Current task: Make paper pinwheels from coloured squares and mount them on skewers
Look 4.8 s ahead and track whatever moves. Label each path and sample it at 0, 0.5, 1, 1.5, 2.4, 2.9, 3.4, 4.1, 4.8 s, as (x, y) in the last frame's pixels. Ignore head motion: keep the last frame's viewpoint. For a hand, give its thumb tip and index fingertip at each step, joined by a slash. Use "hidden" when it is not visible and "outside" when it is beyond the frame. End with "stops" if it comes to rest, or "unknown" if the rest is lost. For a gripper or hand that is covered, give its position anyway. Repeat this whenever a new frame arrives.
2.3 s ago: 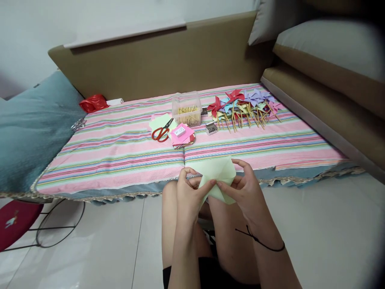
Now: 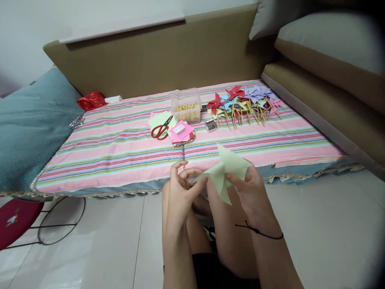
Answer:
light green paper pinwheel: (224, 171) (219, 167) (213, 167) (215, 184) (215, 183) (215, 184) (215, 182) (217, 183) (216, 179)
left hand: (206, 178)/(188, 164) (218, 171)/(194, 164) (211, 169)/(189, 167) (211, 182)/(192, 171) (214, 184)/(194, 171) (216, 185)/(196, 171) (218, 183)/(195, 171) (217, 184)/(197, 167) (215, 180)/(195, 169)
right hand: (226, 172)/(235, 159) (220, 170)/(232, 159) (221, 167)/(235, 157) (238, 184)/(233, 179) (221, 184)/(223, 187) (216, 184)/(222, 185) (216, 185)/(235, 154) (219, 183)/(231, 156) (220, 179)/(229, 157)

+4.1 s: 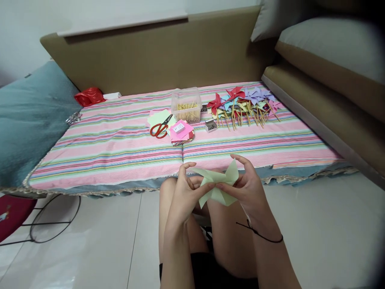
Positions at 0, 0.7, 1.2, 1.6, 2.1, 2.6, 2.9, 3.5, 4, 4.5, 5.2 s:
light green paper pinwheel: (216, 182) (216, 179) (215, 178) (214, 177) (209, 169) (199, 162) (198, 160) (197, 161) (195, 162) (193, 162) (191, 164)
left hand: (216, 183)/(196, 166) (215, 179)/(194, 168) (214, 179)/(195, 168) (215, 177)/(196, 164) (207, 168)/(192, 161) (197, 158)/(184, 157) (196, 156)/(185, 156) (194, 157)/(184, 157) (192, 158)/(180, 158) (191, 158)/(180, 157) (188, 160)/(176, 159)
right hand: (218, 183)/(230, 156) (220, 179)/(229, 157) (217, 179)/(228, 158) (216, 175)/(227, 159) (209, 167)/(218, 155) (214, 124)/(213, 127) (211, 126)/(210, 129) (213, 125)/(211, 129) (208, 127)/(208, 131) (211, 124)/(210, 128) (209, 125)/(211, 127)

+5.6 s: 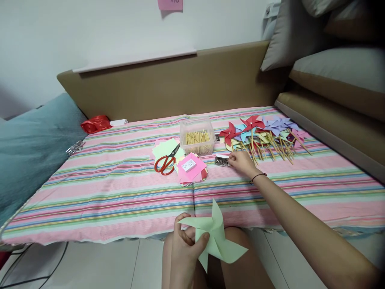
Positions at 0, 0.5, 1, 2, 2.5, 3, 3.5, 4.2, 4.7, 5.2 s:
light green paper pinwheel: (213, 233) (213, 234) (214, 233) (214, 233) (214, 233) (220, 238) (243, 263) outside outside outside
small metal tack: hidden hidden hidden hidden (230, 169) (252, 205) outside outside outside outside
right hand: (227, 159)/(228, 161) (233, 162)/(232, 165) (232, 164)/(231, 167) (233, 158)/(232, 161) (229, 171)/(230, 172) (257, 203)/(255, 201) outside outside outside outside

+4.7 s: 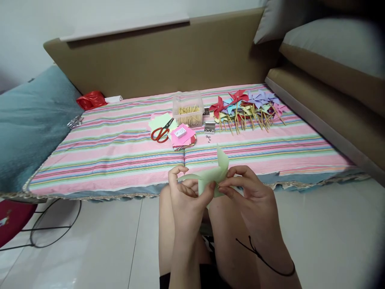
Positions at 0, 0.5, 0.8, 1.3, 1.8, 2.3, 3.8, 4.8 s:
light green paper pinwheel: (212, 178) (213, 179) (213, 178) (214, 179) (213, 178) (212, 177) (216, 178) (216, 191)
left hand: (214, 182)/(187, 172) (216, 182)/(186, 173) (216, 183)/(187, 172) (216, 183)/(188, 169) (215, 183)/(190, 171) (212, 183)/(190, 171) (214, 184)/(185, 167) (218, 189)/(190, 165)
right hand: (220, 185)/(220, 186) (221, 183)/(220, 184) (220, 183)/(221, 185) (220, 184)/(220, 185) (219, 183)/(218, 184) (218, 180)/(217, 181) (220, 186)/(246, 168) (224, 183)/(248, 161)

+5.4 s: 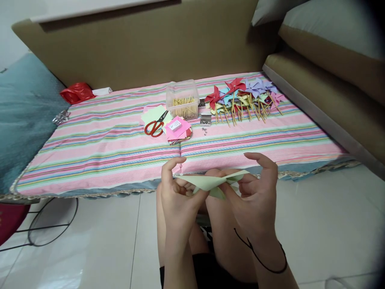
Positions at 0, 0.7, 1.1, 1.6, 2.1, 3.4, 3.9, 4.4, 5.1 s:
light green paper pinwheel: (211, 183) (216, 177) (216, 178) (214, 176) (214, 177) hidden hidden (164, 171) (187, 238)
wooden skewer: hidden hidden hidden hidden hidden hidden (176, 99) (201, 135) (233, 221)
left hand: (213, 182)/(185, 162) (208, 178)/(186, 162) (214, 183)/(191, 162) (212, 177)/(188, 164) (214, 180)/(193, 163) unknown
right hand: (218, 177)/(245, 156) (217, 181)/(238, 149) (220, 180)/(237, 154) (221, 175)/(232, 152) (214, 175)/(230, 152) (177, 108)/(178, 107) (174, 94)/(174, 94) (197, 132)/(195, 137) (237, 224)/(227, 226)

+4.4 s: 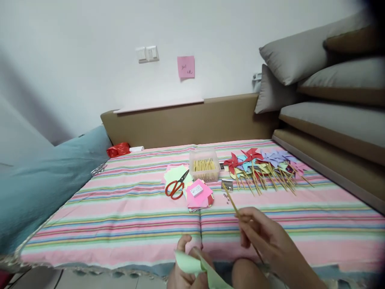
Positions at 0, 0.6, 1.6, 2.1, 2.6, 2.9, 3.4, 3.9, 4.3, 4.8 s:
light green paper pinwheel: (202, 269) outside outside outside outside outside outside outside outside outside
wooden skewer: (243, 224) outside outside outside outside outside outside outside outside outside
left hand: (204, 267)/(188, 237) outside outside outside outside outside outside outside outside outside

